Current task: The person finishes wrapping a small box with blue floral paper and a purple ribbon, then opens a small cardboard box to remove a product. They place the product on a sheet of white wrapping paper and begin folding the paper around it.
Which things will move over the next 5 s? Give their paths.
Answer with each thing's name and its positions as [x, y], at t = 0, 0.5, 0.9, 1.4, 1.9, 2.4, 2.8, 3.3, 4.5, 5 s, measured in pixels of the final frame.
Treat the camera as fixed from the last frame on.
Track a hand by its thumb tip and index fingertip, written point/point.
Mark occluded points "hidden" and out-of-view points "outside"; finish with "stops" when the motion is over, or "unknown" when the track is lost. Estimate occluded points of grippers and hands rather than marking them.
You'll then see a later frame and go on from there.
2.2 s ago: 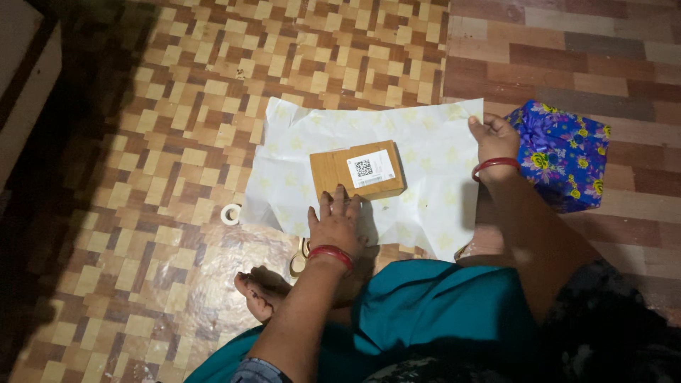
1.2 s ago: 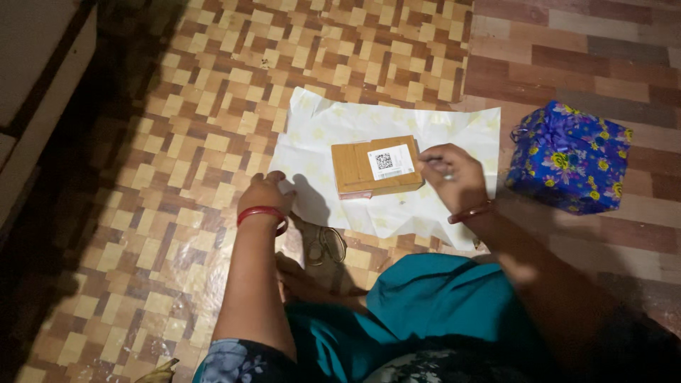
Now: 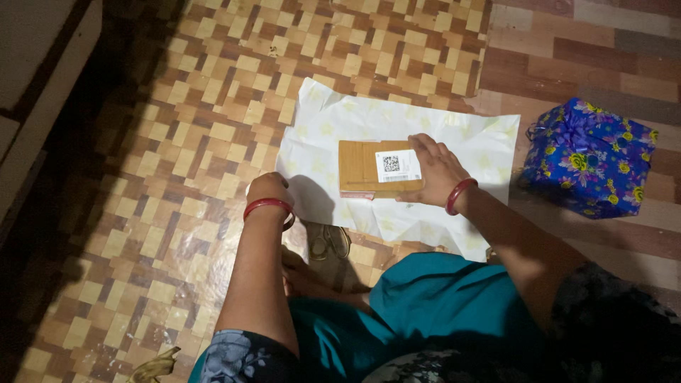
brown cardboard box with QR label: [382, 168] [393, 156] [388, 161] [389, 159] [389, 159] [389, 159] [389, 159] [389, 159] [393, 152] [387, 163]
red floral wrapping paper with white back: [397, 170] [397, 169] [397, 169] [393, 165] [393, 165] [390, 164] [390, 152] [394, 147] [400, 147] [397, 169]
left hand: [281, 196]/[285, 186] [282, 197]/[283, 189] [284, 198]/[283, 192] [280, 189]/[272, 180] [350, 183]/[362, 161] [373, 221]/[378, 185] [374, 218]/[379, 178] [367, 168]/[375, 159] [296, 176]/[292, 174] [272, 123]/[272, 113]
right hand: [401, 203]/[414, 138] [408, 189]/[433, 132] [405, 193]/[426, 135] [417, 143]/[448, 84] [417, 241]/[416, 213] [415, 223]/[417, 221] [431, 193]/[431, 186] [431, 176]/[434, 169] [413, 200]/[402, 181] [408, 186]/[419, 189]

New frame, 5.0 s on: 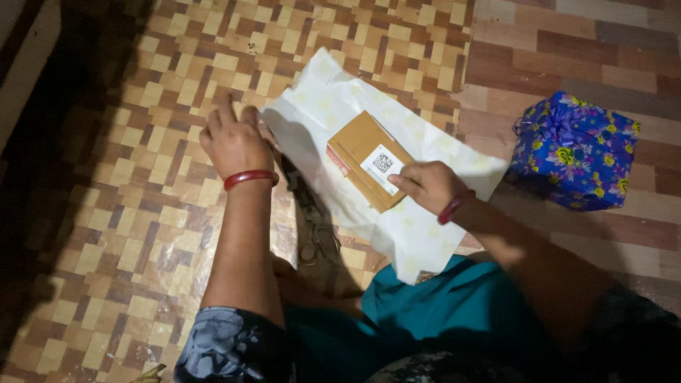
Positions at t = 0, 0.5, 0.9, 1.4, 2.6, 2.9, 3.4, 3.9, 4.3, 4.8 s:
brown cardboard box with QR label: [371, 161] [383, 151] [373, 153] [370, 153] [369, 162] stops
left hand: [252, 124]/[253, 113] [282, 175]/[230, 140] [293, 161]/[315, 110] [328, 156]/[318, 151] [320, 208]/[296, 145] [316, 172]/[295, 145] [332, 192]/[336, 171] [341, 189]/[341, 172] [335, 195]/[338, 188] [334, 167]/[335, 160]
right hand: [392, 183]/[404, 186] [387, 186]/[415, 126] [419, 165]/[382, 133] [433, 174]/[449, 175] [394, 194]/[392, 138] [432, 160]/[436, 129] [450, 179]/[441, 176] [454, 205]/[440, 196] [450, 210]/[433, 210] [436, 196]/[428, 189]

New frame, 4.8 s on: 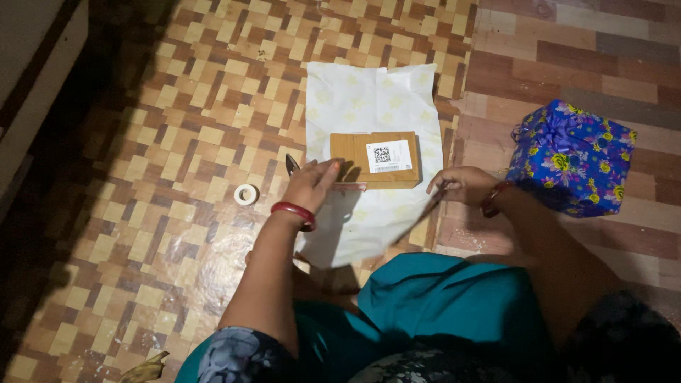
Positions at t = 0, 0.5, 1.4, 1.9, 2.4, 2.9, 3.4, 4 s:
red floral wrapping paper with white back: [372, 163] [371, 145] [377, 129] [375, 125] [373, 127] [372, 125] [374, 126] [394, 154]
left hand: [337, 168]/[338, 161] [314, 152]/[322, 160] [339, 175]/[321, 146] [368, 206]/[376, 172] [362, 201]/[372, 183] [351, 204]/[357, 190] [366, 214]/[359, 202] [359, 207]/[339, 174]
right hand: [437, 199]/[429, 192] [441, 180]/[437, 169] [443, 168]/[442, 163] [459, 144]/[471, 136] [408, 174]/[401, 157] [397, 174]/[408, 151] [396, 155]/[407, 118] [390, 170]/[404, 153]

